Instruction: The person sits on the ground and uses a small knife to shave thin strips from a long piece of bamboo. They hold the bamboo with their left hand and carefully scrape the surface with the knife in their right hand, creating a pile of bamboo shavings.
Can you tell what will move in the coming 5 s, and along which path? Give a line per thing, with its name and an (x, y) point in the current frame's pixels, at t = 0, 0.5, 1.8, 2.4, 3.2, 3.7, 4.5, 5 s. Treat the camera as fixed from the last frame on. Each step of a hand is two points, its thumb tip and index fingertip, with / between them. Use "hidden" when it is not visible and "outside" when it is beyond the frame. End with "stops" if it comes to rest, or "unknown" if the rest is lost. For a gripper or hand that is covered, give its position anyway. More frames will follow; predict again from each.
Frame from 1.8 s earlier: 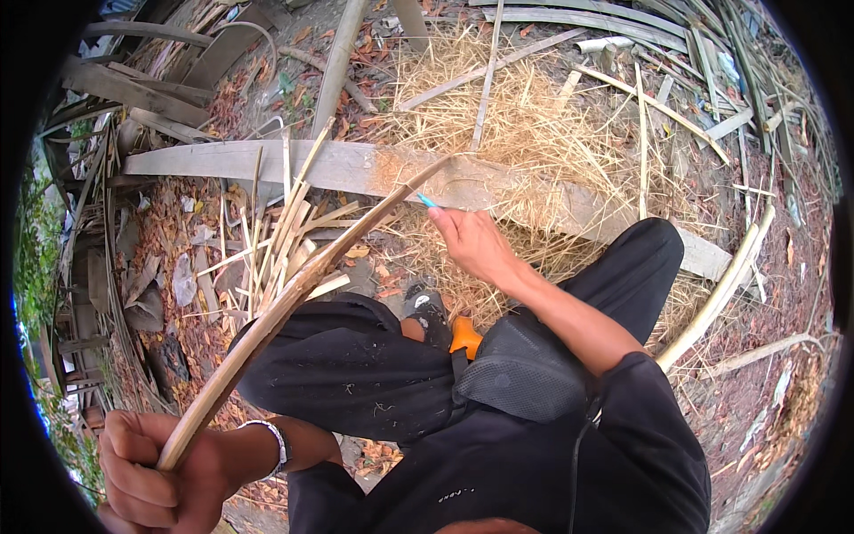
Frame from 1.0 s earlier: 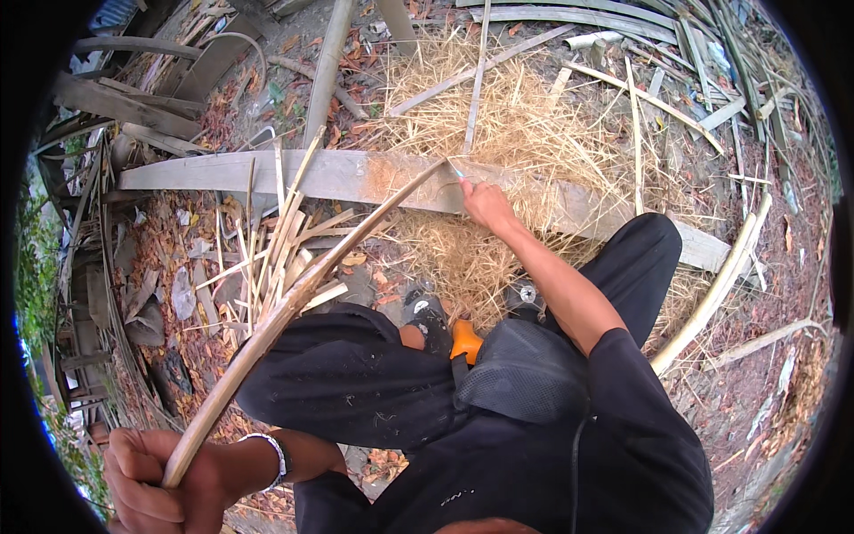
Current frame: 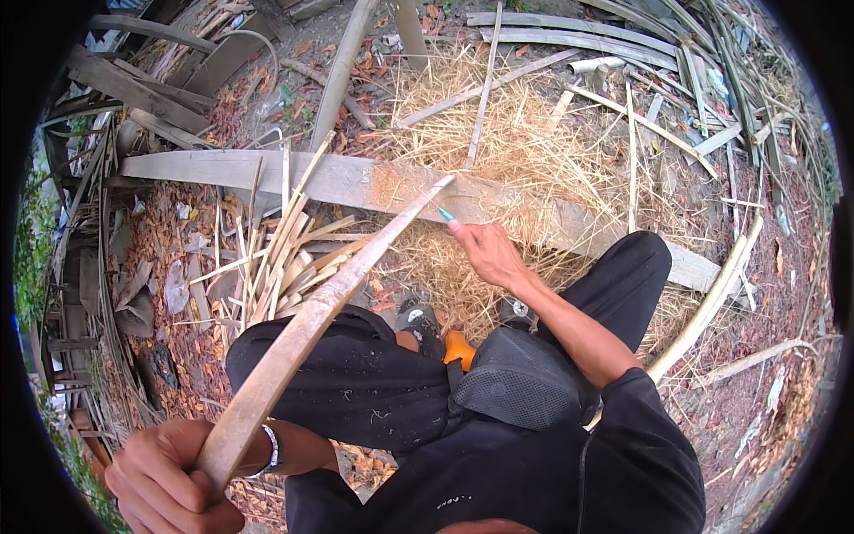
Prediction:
long flat bamboo strip: (318, 310) (323, 292) (297, 293) (279, 306) (279, 290) (284, 298) (297, 288) (280, 301)
small knife with blue handle: (446, 215) (460, 196) (415, 241) (410, 231) (479, 215) (452, 197) (464, 195) (384, 210)
right hand: (452, 222)/(470, 254) (459, 204)/(474, 238) (420, 259)/(445, 282) (419, 244)/(443, 265) (476, 221)/(493, 249) (460, 209)/(470, 245) (469, 198)/(474, 232) (401, 227)/(423, 248)

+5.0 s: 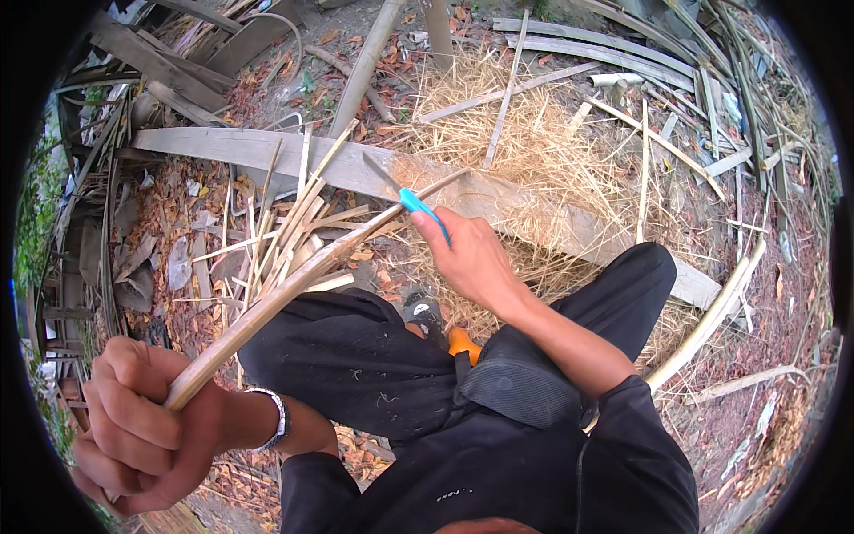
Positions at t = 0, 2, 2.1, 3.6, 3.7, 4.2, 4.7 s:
long flat bamboo strip: (304, 275) (313, 273) (312, 281) (333, 264) (332, 261) (311, 250) (291, 240)
small knife with blue handle: (408, 199) (479, 210) (477, 213) (486, 201) (477, 202) (438, 201) (488, 190)
right hand: (424, 216)/(442, 240) (479, 222)/(489, 257) (476, 221)/(487, 257) (489, 199)/(500, 228) (482, 205)/(490, 237) (450, 205)/(459, 238) (481, 195)/(497, 211)

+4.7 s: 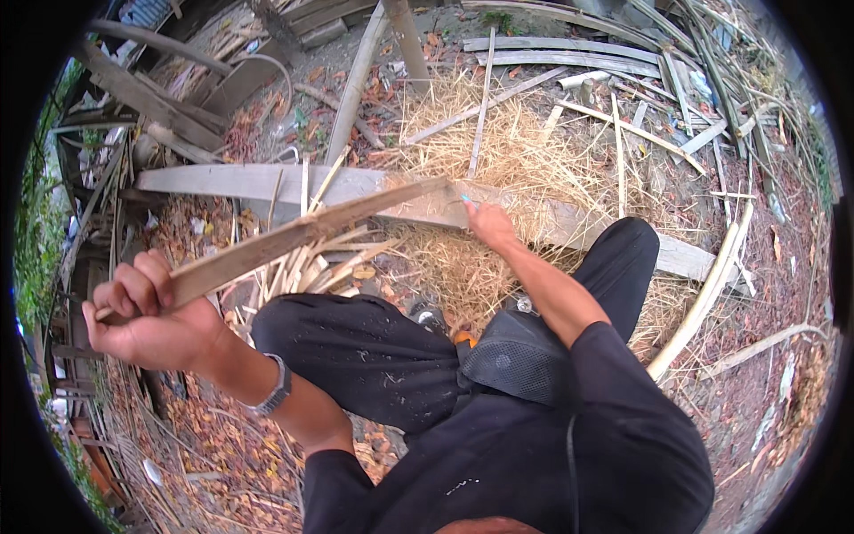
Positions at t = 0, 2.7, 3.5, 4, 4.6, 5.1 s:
small knife with blue handle: (464, 199) (426, 210) (426, 215) (445, 222) (447, 225) (397, 212)
right hand: (458, 204)/(476, 217) (432, 218)/(441, 226) (434, 224)/(440, 234) (444, 227)/(451, 237) (447, 228)/(456, 241) (411, 222)/(421, 245)

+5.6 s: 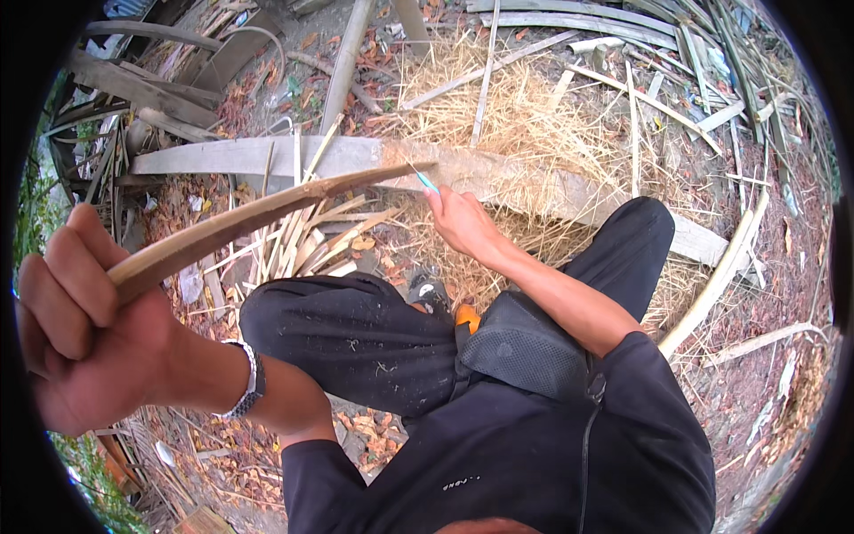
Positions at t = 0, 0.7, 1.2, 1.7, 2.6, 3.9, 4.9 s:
long flat bamboo strip: (283, 203) (277, 212) (283, 202) (257, 210) (270, 207) (293, 219) (273, 205)
small knife with blue handle: (423, 180) (433, 176) (448, 194) (325, 196) (410, 184) (389, 182) (400, 180)
right hand: (425, 190)/(437, 203) (440, 185)/(448, 200) (454, 198)/(461, 217) (347, 223)/(368, 224) (425, 193)/(437, 217) (408, 195)/(420, 231) (413, 187)/(423, 204)

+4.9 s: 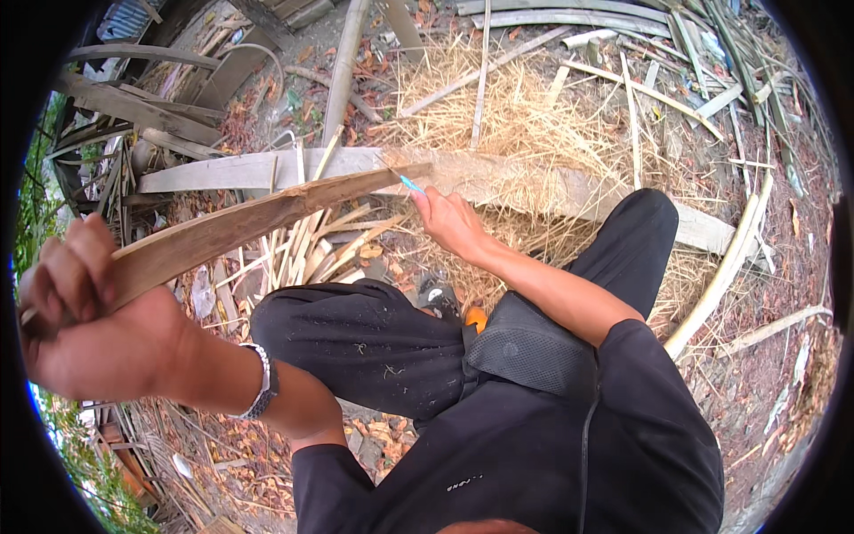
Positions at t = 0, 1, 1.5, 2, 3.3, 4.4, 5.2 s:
long flat bamboo strip: (278, 210) (294, 206) (298, 208) (298, 199) (288, 206) (297, 201) (297, 198)
small knife with blue handle: (407, 183) (434, 175) (434, 170) (448, 172) (456, 182) (438, 165) (445, 169)
right hand: (420, 190)/(432, 206) (442, 185)/(452, 210) (442, 175)/(454, 203) (447, 182)/(462, 193) (448, 189)/(462, 203) (439, 164)/(452, 180) (447, 177)/(459, 192)

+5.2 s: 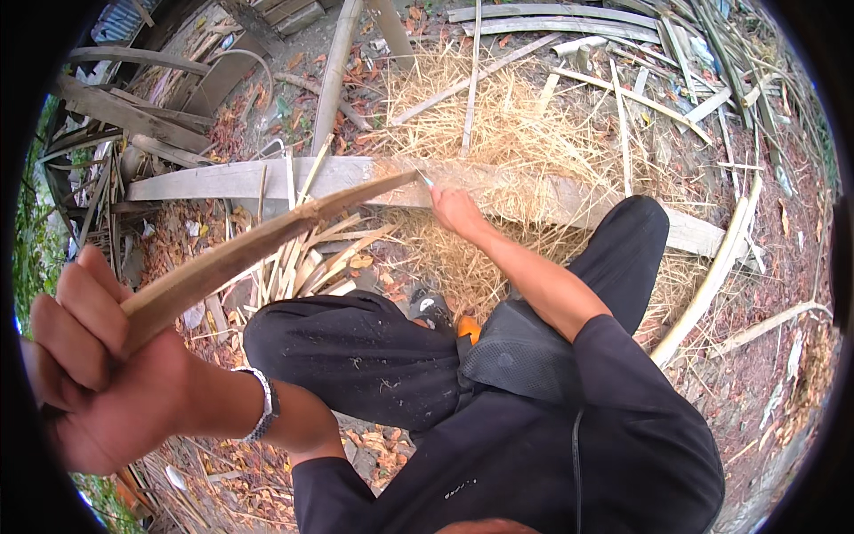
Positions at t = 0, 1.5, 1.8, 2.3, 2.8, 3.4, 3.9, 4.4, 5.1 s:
long flat bamboo strip: (284, 226) (253, 222) (245, 227) (244, 222) (253, 235) (267, 243) (244, 267) (284, 304) (346, 320)
small knife with blue handle: (428, 183) (432, 183) (404, 165) (442, 182) (424, 191) (438, 187) (387, 201) (395, 223) (432, 219)
right hand: (431, 191)/(443, 205) (431, 188)/(448, 199) (410, 176)/(424, 190) (448, 187)/(460, 211) (431, 202)/(448, 231) (442, 196)/(451, 217) (402, 213)/(426, 248) (417, 236)/(442, 279) (445, 224)/(465, 245)

